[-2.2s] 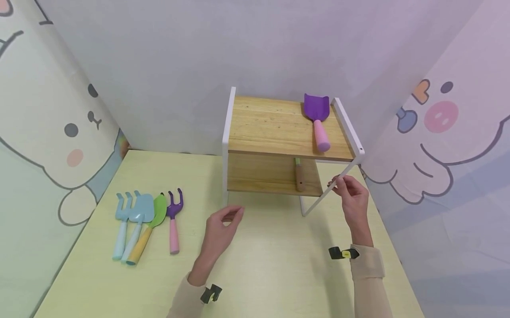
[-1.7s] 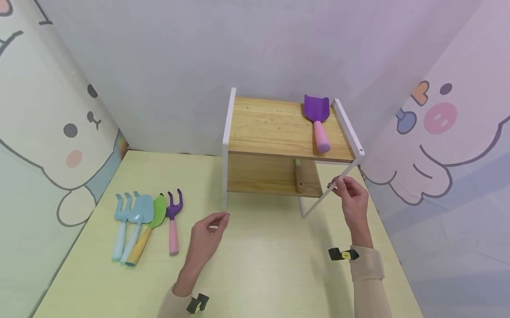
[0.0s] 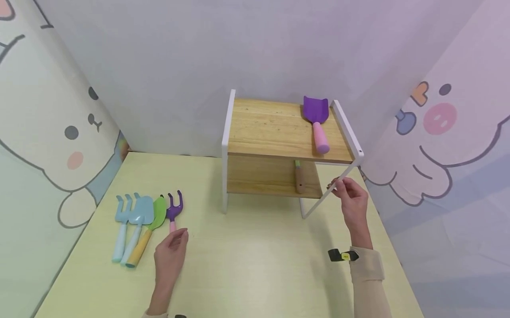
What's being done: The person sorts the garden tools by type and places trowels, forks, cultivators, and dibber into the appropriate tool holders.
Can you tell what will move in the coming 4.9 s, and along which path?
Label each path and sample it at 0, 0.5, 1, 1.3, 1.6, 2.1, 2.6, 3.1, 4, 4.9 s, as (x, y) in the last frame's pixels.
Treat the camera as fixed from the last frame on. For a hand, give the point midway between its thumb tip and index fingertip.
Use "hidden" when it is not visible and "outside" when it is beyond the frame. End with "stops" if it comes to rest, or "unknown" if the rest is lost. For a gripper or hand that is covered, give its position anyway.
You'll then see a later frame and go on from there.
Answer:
purple hand rake with pink handle: (172, 221) (172, 221) (172, 221) (173, 221) (174, 220) (176, 219) (179, 214) (183, 213) (192, 212) (213, 220)
left hand: (184, 234) (169, 237) (168, 241) (168, 241) (172, 239) (175, 237) (178, 232) (182, 233) (192, 237) (208, 244)

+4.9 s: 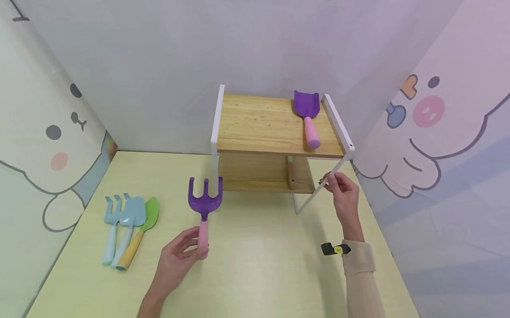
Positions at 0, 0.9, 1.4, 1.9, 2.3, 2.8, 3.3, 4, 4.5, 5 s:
purple hand rake with pink handle: (204, 219) (233, 213) (240, 199) (245, 188) (247, 179) (251, 172) (254, 168) (259, 166) (261, 164) (263, 163)
left hand: (201, 244) (228, 237) (236, 224) (242, 212) (246, 201) (252, 191) (256, 182) (261, 178) (265, 176) (268, 175)

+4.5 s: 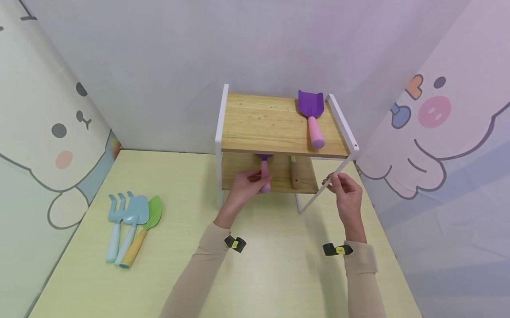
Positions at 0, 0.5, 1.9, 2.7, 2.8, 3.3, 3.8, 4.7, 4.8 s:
left hand: (268, 176) (271, 175) (259, 181) (241, 191) (239, 193) (224, 201) (217, 210) (200, 218) (198, 219)

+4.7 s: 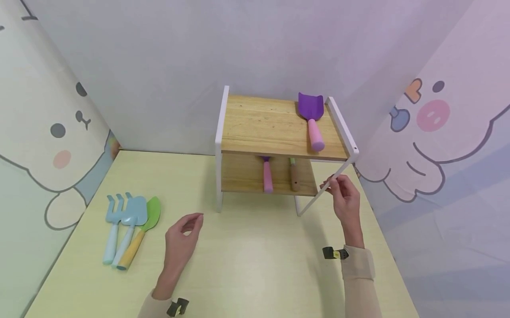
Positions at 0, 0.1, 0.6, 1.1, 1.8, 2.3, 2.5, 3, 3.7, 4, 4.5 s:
green trowel with yellow handle: (142, 231) (142, 231) (142, 231) (142, 231) (142, 231) (143, 232) (144, 232) (147, 231) (154, 229) (159, 226) (166, 223)
left hand: (199, 219) (197, 220) (178, 228) (163, 233) (132, 240) (128, 248) (129, 249) (137, 249) (147, 246) (152, 244) (160, 242)

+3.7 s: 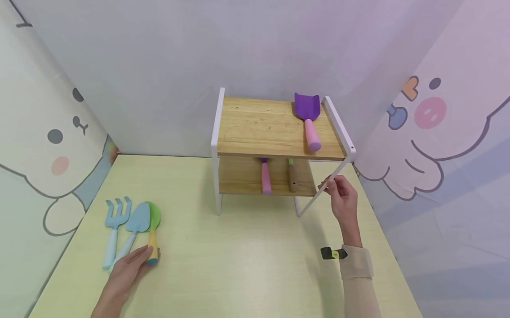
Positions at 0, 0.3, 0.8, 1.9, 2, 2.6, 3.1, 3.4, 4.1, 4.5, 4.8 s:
green trowel with yellow handle: (153, 232) (158, 230) (164, 227) (173, 216) (175, 215) (186, 211) (201, 203) (211, 193) (234, 169) (244, 157) (250, 148)
left hand: (146, 250) (151, 247) (160, 246) (172, 244) (173, 244) (183, 243) (196, 238) (204, 228) (226, 203) (237, 186) (244, 175)

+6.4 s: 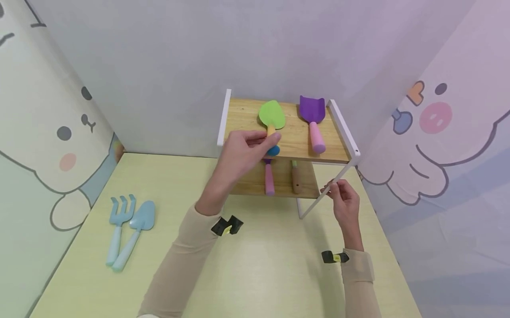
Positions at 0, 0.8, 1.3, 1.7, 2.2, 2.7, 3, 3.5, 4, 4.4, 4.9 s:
green trowel with yellow handle: (272, 127) (285, 123) stops
left hand: (278, 136) (292, 133) (295, 131) (290, 132) (284, 146) (277, 162) (270, 168) (255, 179) (239, 189) (227, 197) (210, 206)

